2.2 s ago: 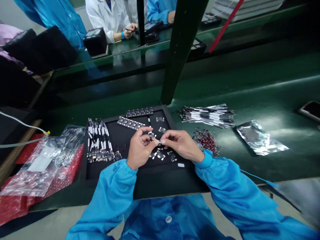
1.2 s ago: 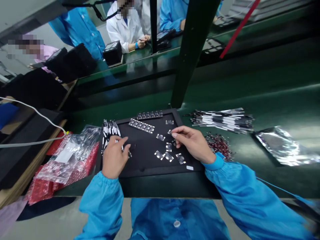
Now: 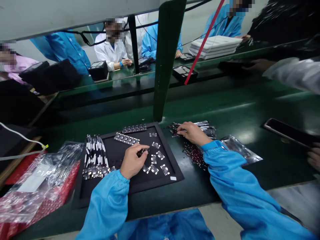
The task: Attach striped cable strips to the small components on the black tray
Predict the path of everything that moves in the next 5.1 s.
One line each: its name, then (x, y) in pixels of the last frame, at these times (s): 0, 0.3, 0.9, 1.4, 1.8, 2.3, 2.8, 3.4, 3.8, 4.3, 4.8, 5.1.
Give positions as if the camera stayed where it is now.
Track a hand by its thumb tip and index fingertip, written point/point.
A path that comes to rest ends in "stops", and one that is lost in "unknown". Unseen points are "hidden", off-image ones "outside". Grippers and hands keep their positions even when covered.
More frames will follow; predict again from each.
black and white striped cable strip: hidden (185, 130) (197, 118) (201, 122) (172, 144) (163, 149) stops
left hand: (147, 151)/(150, 148) (146, 151)/(146, 143) (148, 151)/(146, 145) (147, 151)/(146, 144) (148, 150)/(147, 143) (146, 149)/(143, 142) (151, 152)/(149, 149) (151, 152)/(152, 151) stops
right hand: (178, 131)/(177, 132) (178, 131)/(178, 132) (193, 117)/(195, 119) (194, 120)/(195, 118) (166, 143)/(163, 142) (155, 150)/(154, 149) (153, 150)/(152, 152) stops

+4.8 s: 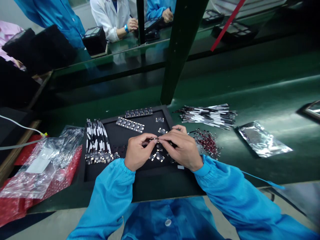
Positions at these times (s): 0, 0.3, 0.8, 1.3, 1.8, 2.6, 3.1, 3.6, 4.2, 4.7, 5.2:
small black circuit board: (154, 140) (154, 140) (155, 141) (155, 140) (154, 141) (156, 142) (156, 142) (156, 142) (157, 142) (157, 147) (151, 136)
black and white striped cable strip: (173, 138) (172, 138) (171, 140) (171, 140) (169, 141) (171, 142) (171, 142) (170, 142) (169, 142) (169, 147) (150, 134)
left hand: (157, 140)/(158, 138) (157, 140)/(158, 139) (157, 140)/(160, 141) (157, 141)/(159, 140) (158, 142)/(157, 141) (158, 143)/(157, 141) (158, 143)/(156, 141) (158, 142)/(156, 141) (156, 143)/(159, 143) (158, 147)/(161, 150) (153, 139)/(155, 134)
right hand: (161, 139)/(158, 142) (161, 139)/(158, 142) (161, 140)/(158, 142) (161, 141)/(159, 141) (160, 143)/(158, 141) (161, 142)/(161, 143) (161, 142)/(162, 144) (161, 142)/(162, 144) (162, 142)/(159, 142) (164, 145)/(162, 150) (181, 133)/(176, 127)

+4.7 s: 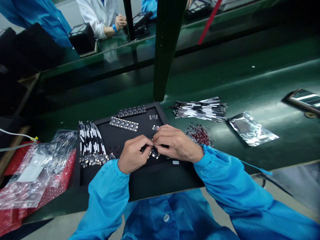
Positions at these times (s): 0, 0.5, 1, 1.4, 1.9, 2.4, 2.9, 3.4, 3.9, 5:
small black circuit board: (150, 146) (144, 135) (142, 135) (137, 133) (148, 143) (157, 143) (145, 140) (149, 139) stops
black and white striped cable strip: (162, 145) (143, 133) (138, 122) (132, 116) (142, 123) (152, 128) (146, 127) (145, 124) (143, 126) (142, 127)
left hand: (151, 145)/(154, 148) (146, 137)/(147, 132) (140, 132)/(138, 131) (135, 130)/(133, 130) (146, 137)/(151, 137) (161, 145)/(161, 144) (149, 138)/(150, 143) (151, 139)/(151, 137) (151, 137)/(142, 129) (151, 139)/(144, 128)
right hand: (157, 143)/(155, 148) (172, 130)/(167, 124) (189, 122)/(190, 124) (193, 120)/(192, 122) (168, 127)/(167, 124) (155, 132)/(155, 128) (156, 138)/(152, 131) (156, 140)/(153, 140) (155, 138)/(153, 140) (154, 139)/(154, 143)

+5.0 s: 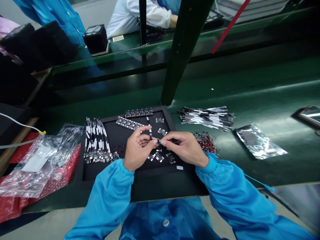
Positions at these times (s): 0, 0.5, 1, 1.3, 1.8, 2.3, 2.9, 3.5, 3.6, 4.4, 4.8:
small black circuit board: (158, 142) (159, 142) (158, 143) (158, 143) (159, 144) (159, 146) (160, 147) (161, 148) (161, 148) (117, 144) (106, 156)
black and white striped cable strip: (150, 128) (151, 128) (150, 128) (151, 126) (153, 128) (154, 131) (155, 132) (155, 133) (155, 133) (114, 132) (108, 138)
left hand: (158, 141)/(151, 129) (159, 141)/(153, 130) (160, 140)/(153, 131) (160, 141)/(153, 131) (161, 142)/(154, 132) (161, 145)/(154, 130) (163, 146)/(154, 130) (162, 145)/(155, 133) (162, 145)/(155, 133) (120, 144)/(115, 132) (107, 152)/(106, 149)
right hand: (161, 141)/(161, 145) (161, 142)/(161, 145) (161, 141)/(160, 145) (161, 143)/(161, 146) (162, 144)/(162, 148) (162, 149)/(161, 148) (162, 149)/(162, 150) (162, 149)/(163, 150) (162, 149)/(164, 150) (169, 137)/(167, 132) (188, 124)/(187, 122)

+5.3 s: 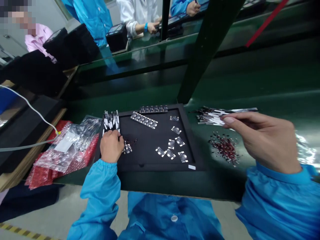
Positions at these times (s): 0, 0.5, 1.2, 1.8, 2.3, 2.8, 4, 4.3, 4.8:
small black circuit board: (161, 152) (161, 152) (160, 151) (163, 136) (162, 133) (159, 134) (163, 137) stops
black and white striped cable strip: hidden hidden hidden hidden (226, 113) (271, 117) (178, 141) stops
left hand: (121, 137)/(121, 138) (156, 150)/(157, 143) (158, 153)/(159, 149) (164, 141)/(161, 140) (164, 134)/(159, 131) (162, 134)/(157, 130) (168, 140)/(166, 136) (168, 139)/(167, 138) (166, 139)/(167, 139)
right hand: (222, 118)/(221, 116) (219, 119)/(215, 120) (212, 116)/(210, 117) (241, 105)/(240, 104) (219, 112)/(214, 113) (281, 111)/(275, 96) (171, 138)/(168, 141) (171, 138)/(168, 141) (170, 140)/(167, 141)

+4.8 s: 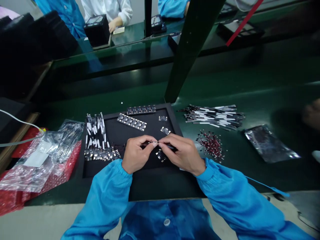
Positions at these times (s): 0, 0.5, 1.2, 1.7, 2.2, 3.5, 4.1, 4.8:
small black circuit board: (154, 143) (155, 141) (157, 144) (160, 144) (143, 130) (148, 136) (156, 144) (157, 144)
black and white striped cable strip: (170, 147) (171, 143) (171, 145) (173, 148) (159, 116) (137, 125) (144, 127) (146, 127)
left hand: (158, 143)/(159, 143) (158, 142)/(157, 140) (159, 145)/(161, 144) (160, 146)/(162, 146) (144, 131)/(140, 126) (151, 137)/(146, 134) (157, 142)/(155, 140) (158, 142)/(157, 140)
right hand: (162, 145)/(158, 145) (163, 143)/(160, 143) (164, 144)/(161, 145) (163, 144)/(163, 148) (215, 125)/(211, 125) (213, 123)/(213, 125) (163, 142)/(162, 145) (163, 144)/(162, 147)

